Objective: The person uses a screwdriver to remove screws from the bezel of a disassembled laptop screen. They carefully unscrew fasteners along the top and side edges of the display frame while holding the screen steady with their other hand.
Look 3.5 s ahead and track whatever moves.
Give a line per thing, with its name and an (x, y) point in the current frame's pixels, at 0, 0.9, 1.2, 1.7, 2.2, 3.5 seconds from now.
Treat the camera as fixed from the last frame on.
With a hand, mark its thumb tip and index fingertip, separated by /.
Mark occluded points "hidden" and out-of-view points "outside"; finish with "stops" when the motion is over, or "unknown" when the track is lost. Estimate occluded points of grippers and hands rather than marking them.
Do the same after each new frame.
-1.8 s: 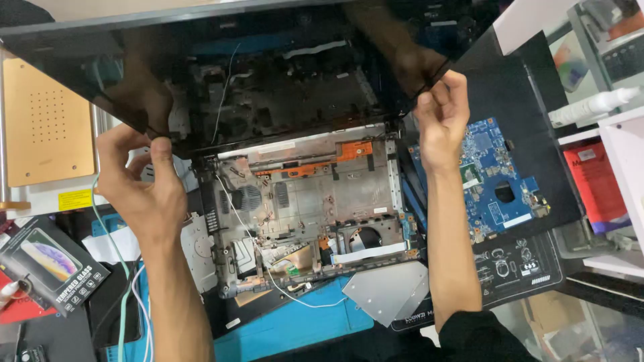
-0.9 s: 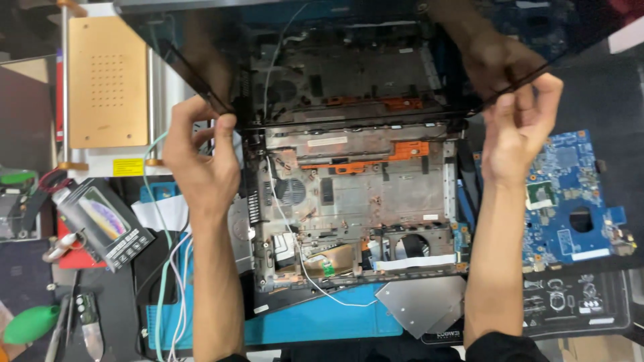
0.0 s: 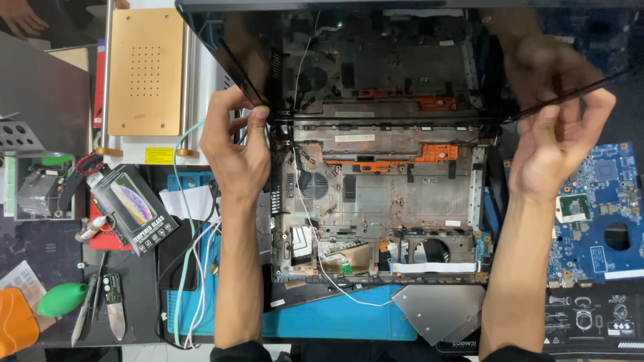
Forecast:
left hand: (260, 105)/(252, 91) (267, 103)/(258, 86) (267, 104)/(256, 87) (267, 108)/(261, 90) (274, 122)/(266, 84) (276, 114)/(264, 102)
right hand: (544, 103)/(577, 81) (522, 113)/(569, 92) (522, 115)/(568, 98) (521, 125)/(559, 95) (505, 117)/(552, 88) (520, 113)/(551, 75)

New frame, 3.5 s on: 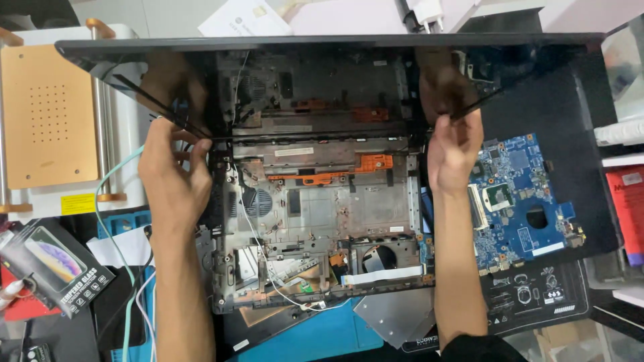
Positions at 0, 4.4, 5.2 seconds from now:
opened black laptop with screen and stripped base: (320, 148) (313, 133) hidden
black laptop top cover with metal plate: (252, 317) (216, 293) (258, 276)
left hand: (203, 140)/(185, 131) (189, 336)/(154, 331) (219, 338)/(179, 325)
right hand: (438, 120)/(459, 85) (425, 121)/(421, 98) unknown

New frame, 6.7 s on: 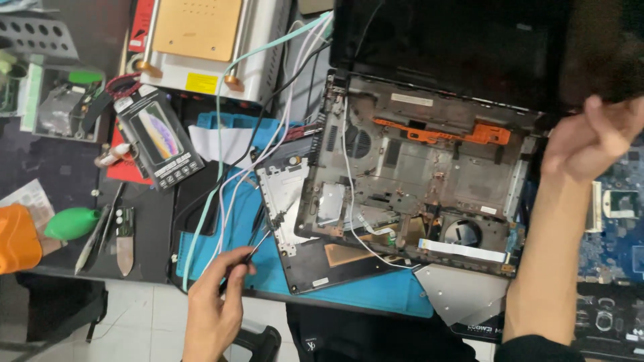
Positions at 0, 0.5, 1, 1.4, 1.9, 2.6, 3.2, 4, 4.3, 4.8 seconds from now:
opened black laptop with screen and stripped base: (439, 99) (443, 94) (496, 89) (511, 84) (579, 80) (581, 88) (582, 91) (509, 107) (504, 110) (462, 113)
screwdriver with screws stuck on its shaft: (256, 248) (516, 75) outside outside outside outside outside (623, 56) (606, 67) (590, 152)
left hand: (242, 265)/(248, 251) (465, 104)/(473, 52) (626, 7)/outside (603, 18)/outside (573, 59)/outside (570, 62)/outside (562, 60)/outside (536, 82)/outside (519, 83)/outside (517, 148)/(516, 133)
right hand: (583, 102)/(630, 70) (604, 105)/outside (609, 114)/outside outside outside outside outside (609, 151)/(622, 144) (604, 160)/(617, 155) (607, 164)/(619, 155)

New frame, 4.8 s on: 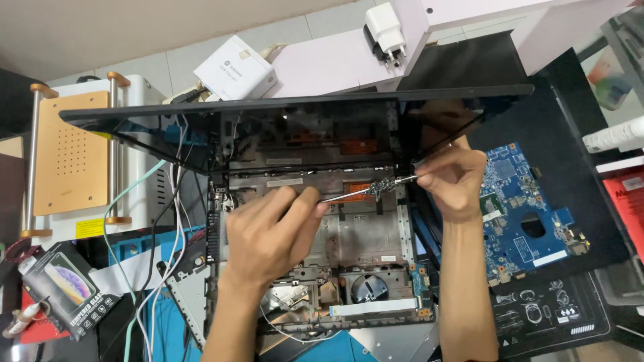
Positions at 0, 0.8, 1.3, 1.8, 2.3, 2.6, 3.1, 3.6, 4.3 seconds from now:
screwdriver with screws stuck on its shaft: (342, 197) (354, 193) (355, 193) (357, 196) (358, 201) (357, 201) (354, 197) (350, 193) (358, 196)
left hand: (323, 202)/(313, 194) (339, 201)/(333, 196) (347, 202)/(340, 194) (343, 203)/(339, 200) (342, 209)/(344, 202) (340, 207)/(340, 202) (342, 205)/(334, 201) (339, 200)/(330, 194) (354, 202)/(345, 193)

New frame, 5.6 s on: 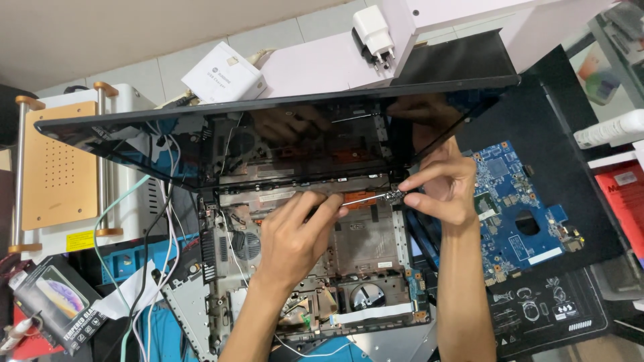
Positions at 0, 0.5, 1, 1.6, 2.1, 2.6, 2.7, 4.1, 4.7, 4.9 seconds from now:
left hand: (339, 210)/(339, 197) (343, 208)/(335, 198) (334, 208)/(328, 196) (334, 209)/(328, 196) (336, 212)/(329, 204) (336, 215)/(331, 201) (336, 215)/(333, 202) (339, 217)/(335, 207) (328, 218)/(324, 208) (328, 218)/(324, 207)
right hand: (407, 203)/(408, 183) (405, 201)/(410, 187) (404, 197)/(412, 187) (412, 195)/(411, 181) (445, 199)/(414, 175) (413, 198)/(409, 183) (412, 200)/(408, 184) (404, 200)/(407, 188) stops

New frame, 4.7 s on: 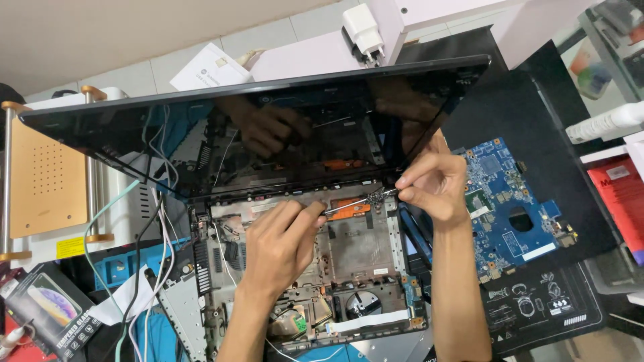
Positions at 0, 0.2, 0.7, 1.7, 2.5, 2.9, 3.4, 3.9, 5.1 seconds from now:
opened black laptop with screen and stripped base: (293, 193) (293, 193) (294, 192) (295, 193) (295, 195) (295, 196) (297, 193) (312, 190) (324, 193)
screwdriver with screws stuck on its shaft: (337, 209) (338, 209) (336, 210) (333, 211) (335, 225) (344, 232) (341, 235) (378, 212) hidden
left hand: (322, 218)/(319, 208) (323, 217)/(318, 207) (322, 217)/(317, 207) (317, 222)/(314, 205) (308, 252)/(311, 218) (318, 260)/(315, 224) (308, 269)/(310, 240) (340, 251)/(351, 229) (411, 216)/(410, 195)
right hand: (399, 195)/(405, 184) (397, 197)/(405, 184) (398, 207)/(401, 182) (397, 196)/(403, 183) (388, 195)/(398, 180) (390, 197)/(397, 181) (408, 174)/(418, 152) (412, 148)/(442, 115) (414, 146)/(415, 111)

